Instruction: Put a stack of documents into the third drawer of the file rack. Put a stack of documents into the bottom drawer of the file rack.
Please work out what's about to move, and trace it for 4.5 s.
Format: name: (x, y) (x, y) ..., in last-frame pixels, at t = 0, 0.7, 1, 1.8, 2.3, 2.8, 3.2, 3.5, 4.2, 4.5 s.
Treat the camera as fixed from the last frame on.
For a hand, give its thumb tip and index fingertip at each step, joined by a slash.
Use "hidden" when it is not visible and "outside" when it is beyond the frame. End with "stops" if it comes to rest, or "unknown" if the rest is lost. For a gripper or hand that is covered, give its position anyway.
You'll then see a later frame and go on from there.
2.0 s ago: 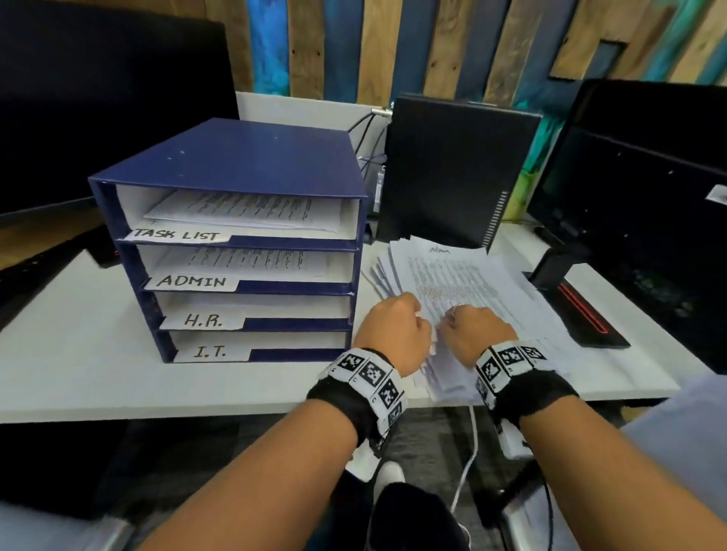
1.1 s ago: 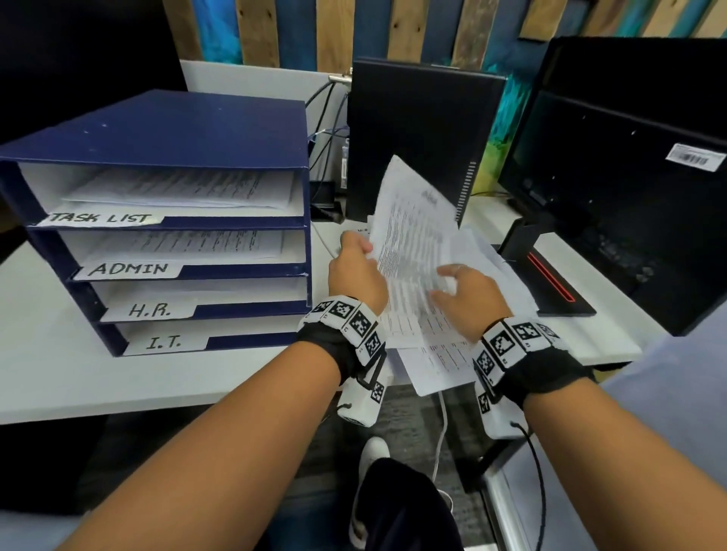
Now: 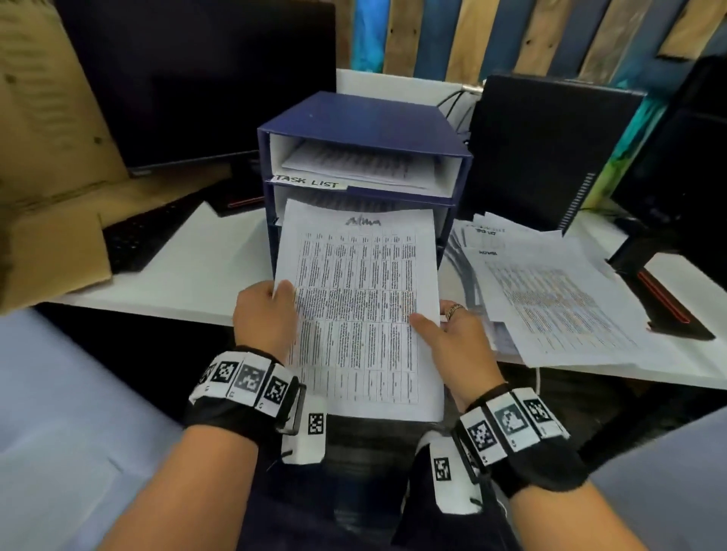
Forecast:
printed sheet headed Admin: (359, 304) (361, 219) (362, 210) (364, 207) (364, 207) (364, 207) (364, 207) (364, 207) hidden hidden
printed sheet headed ADMIN: (551, 301) (551, 301) (551, 301) (551, 301) (543, 300) (549, 265) (536, 260) (465, 282) (351, 279) (359, 245)
left hand: (284, 284)/(281, 311) (284, 222)/(296, 221) (295, 199)/(295, 200) (429, 232)/(435, 244) (502, 284)/(490, 284) (491, 266)/(495, 255) (458, 266)/(463, 260) (386, 270)/(393, 277) (280, 248)/(289, 268) (286, 255)/(296, 272)
right hand: (410, 315)/(410, 307) (427, 244)/(436, 235) (425, 220)/(430, 213) (492, 252)/(479, 251) (539, 309)/(532, 298) (559, 285)/(598, 252) (603, 246)/(607, 243) (535, 268)/(527, 258) (407, 304)/(400, 301) (424, 243)/(422, 263)

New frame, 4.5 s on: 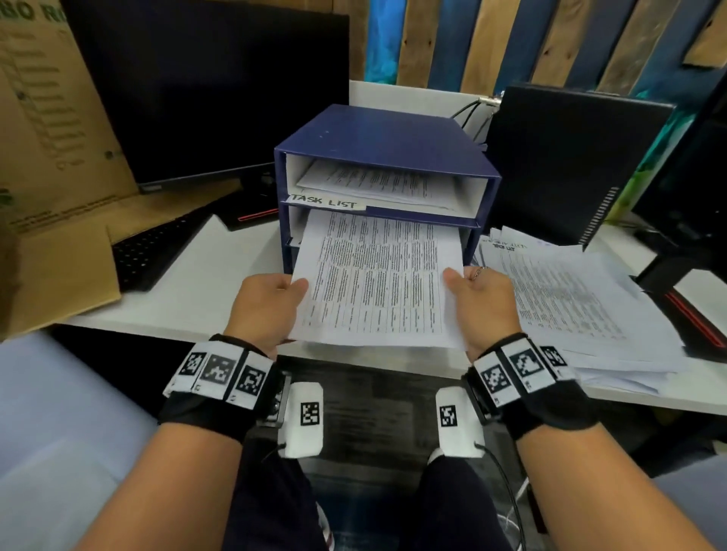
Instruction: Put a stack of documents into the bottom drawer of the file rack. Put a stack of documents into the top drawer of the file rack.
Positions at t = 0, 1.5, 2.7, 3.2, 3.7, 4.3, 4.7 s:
printed sheet headed ADMIN: (378, 267) (410, 232) (389, 229) stops
printed sheets headed TASK LIST: (562, 301) (562, 301) (568, 298) (601, 287) (602, 324) (583, 310) (557, 312)
left hand: (302, 279)/(312, 296) (394, 234)/(386, 252) (518, 291)/(517, 296) (545, 271)/(550, 255) (517, 297)/(505, 295) (482, 303)/(488, 307) (517, 294)/(504, 288)
right hand: (448, 266)/(445, 288) (453, 254)/(441, 243) (561, 330)/(564, 318) (620, 301)/(655, 284) (670, 327)/(667, 319) (658, 308)/(650, 316) (617, 313)/(614, 296)

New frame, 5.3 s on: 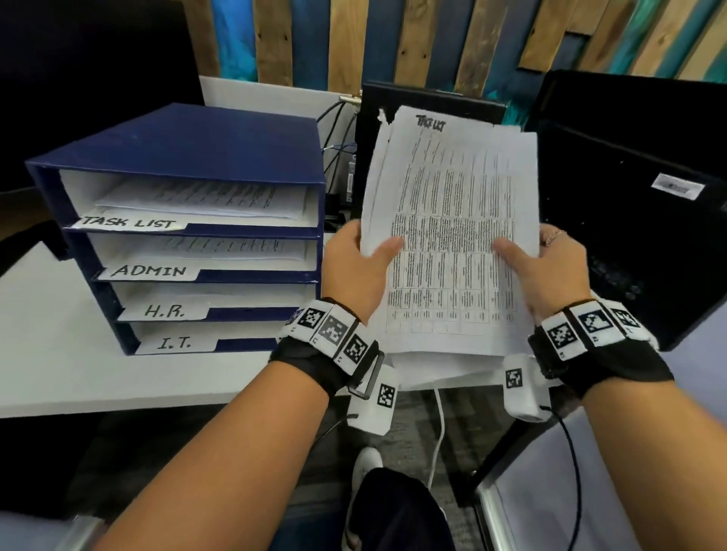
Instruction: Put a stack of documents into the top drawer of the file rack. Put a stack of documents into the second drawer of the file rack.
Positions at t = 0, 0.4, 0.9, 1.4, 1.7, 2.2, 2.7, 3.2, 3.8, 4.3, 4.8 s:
printed sheets headed TASK LIST: (452, 233) (370, 278) (225, 327) (192, 283) (207, 221) (203, 193) (209, 195) stops
printed sheets headed HR: hidden hidden (445, 307) (445, 307) (445, 307) (445, 307) (445, 307) (445, 307) (432, 311) (474, 289) (471, 298)
left hand: (391, 234)/(385, 230) (285, 272)/(291, 296) (109, 315)/(119, 321) (63, 261)/(67, 292) (106, 267)/(122, 271) (118, 184)/(118, 227) (176, 209)/(180, 241) (348, 282)/(348, 299) (382, 297)/(376, 288) (429, 277)/(428, 281) (399, 283)/(405, 288)
right hand: (494, 240)/(504, 229) (424, 277)/(424, 262) (287, 356)/(287, 319) (271, 340)/(273, 322) (285, 241)/(280, 240) (268, 228)/(292, 203) (231, 244)/(240, 216) (392, 301)/(383, 301) (425, 328)/(429, 320) (478, 301)/(510, 277) (508, 288)/(516, 288)

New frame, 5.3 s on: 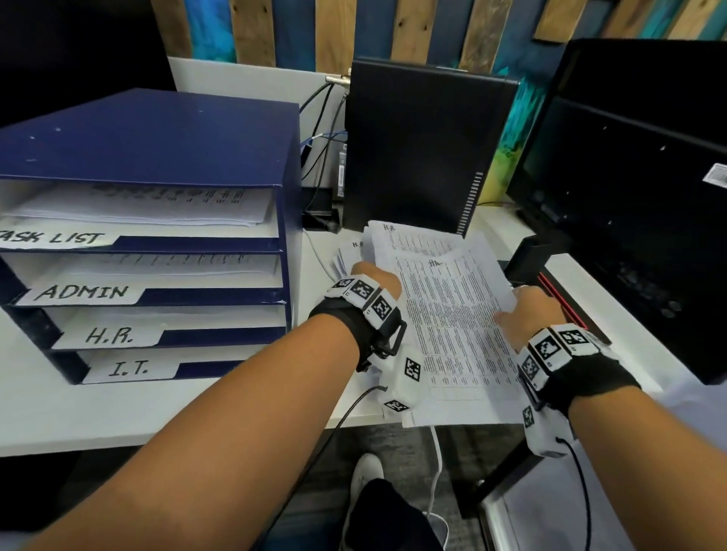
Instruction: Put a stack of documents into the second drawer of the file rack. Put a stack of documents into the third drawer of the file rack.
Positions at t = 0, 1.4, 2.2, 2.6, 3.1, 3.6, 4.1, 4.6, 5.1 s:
printed sheets headed HR: (457, 324) (434, 307) (206, 448) (139, 478) (164, 397) (166, 339) (159, 324) (188, 325) (188, 316)
left hand: (397, 280)/(390, 280) (360, 284)/(366, 263) (101, 398)/(123, 403) (17, 412)/(10, 465) (74, 390)/(93, 403) (65, 338)/(83, 340) (71, 324)/(36, 316) (184, 330)/(193, 333) (193, 334)/(202, 329)
right hand: (504, 316)/(509, 307) (495, 286)/(524, 261) (307, 366)/(314, 360) (243, 424)/(241, 426) (266, 378)/(254, 391) (264, 352)/(260, 361) (236, 332)/(276, 317) (264, 339)/(261, 328) (215, 348)/(224, 347)

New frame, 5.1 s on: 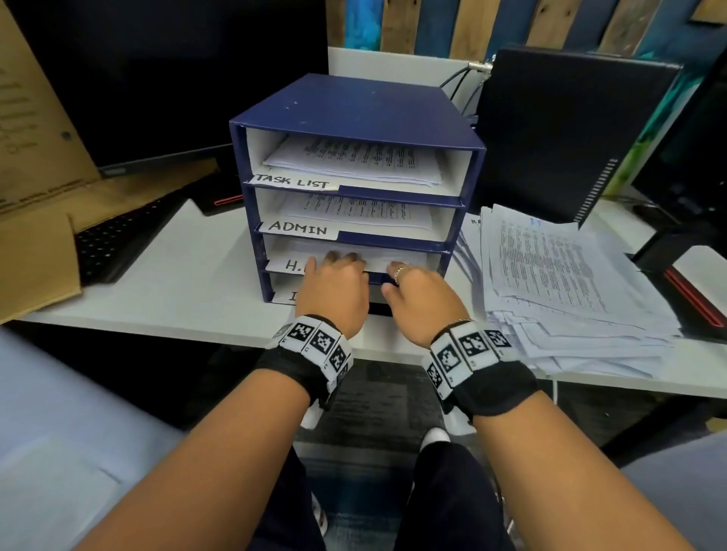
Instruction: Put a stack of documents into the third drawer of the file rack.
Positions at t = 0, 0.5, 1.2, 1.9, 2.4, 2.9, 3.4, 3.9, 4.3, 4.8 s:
printed sheet headed I.T in blue: (548, 264) (548, 264) (554, 270) (576, 295) (581, 246) (453, 355) (339, 383) (346, 311) (346, 295) (349, 292)
left hand: (363, 272)/(363, 271) (496, 301)/(501, 299) (516, 267)/(508, 274) (528, 290)/(525, 290) (503, 297)/(515, 271) (380, 327)/(387, 333) (264, 355)/(266, 385) (277, 324)/(281, 340) (297, 296)/(287, 285) (366, 303)/(357, 290)
right hand: (387, 283)/(387, 285) (532, 288)/(530, 301) (562, 307)/(573, 325) (574, 319)/(612, 315) (639, 270)/(658, 251) (506, 373)/(501, 345) (398, 404)/(392, 394) (403, 311)/(410, 316) (400, 307)/(404, 294) (385, 310)/(389, 313)

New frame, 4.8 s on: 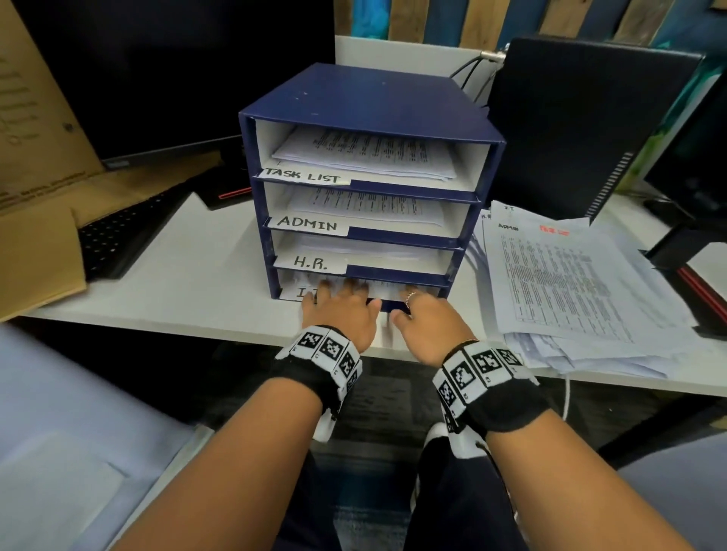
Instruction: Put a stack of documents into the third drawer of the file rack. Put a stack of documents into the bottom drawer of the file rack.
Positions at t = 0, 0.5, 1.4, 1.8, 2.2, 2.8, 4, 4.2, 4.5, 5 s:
printed sheet headed ADMIN: (562, 284) (562, 284) (590, 281) (626, 255) (596, 271) (392, 347) (366, 205) (371, 208) (362, 205) (362, 205)
left hand: (375, 300)/(365, 286) (469, 302)/(482, 308) (538, 281)/(542, 273) (572, 273)/(579, 253) (506, 295)/(524, 280) (299, 316)/(303, 354) (315, 205)/(325, 213) (356, 216)/(358, 220) (449, 246)/(448, 268) (524, 301)/(514, 297)
right hand: (396, 307)/(399, 311) (548, 285)/(542, 284) (562, 306)/(566, 296) (651, 276)/(700, 262) (650, 278)/(672, 250) (453, 351)/(458, 326) (384, 243)/(394, 221) (392, 234)/(397, 218) (515, 252)/(507, 249) (547, 319)/(538, 327)

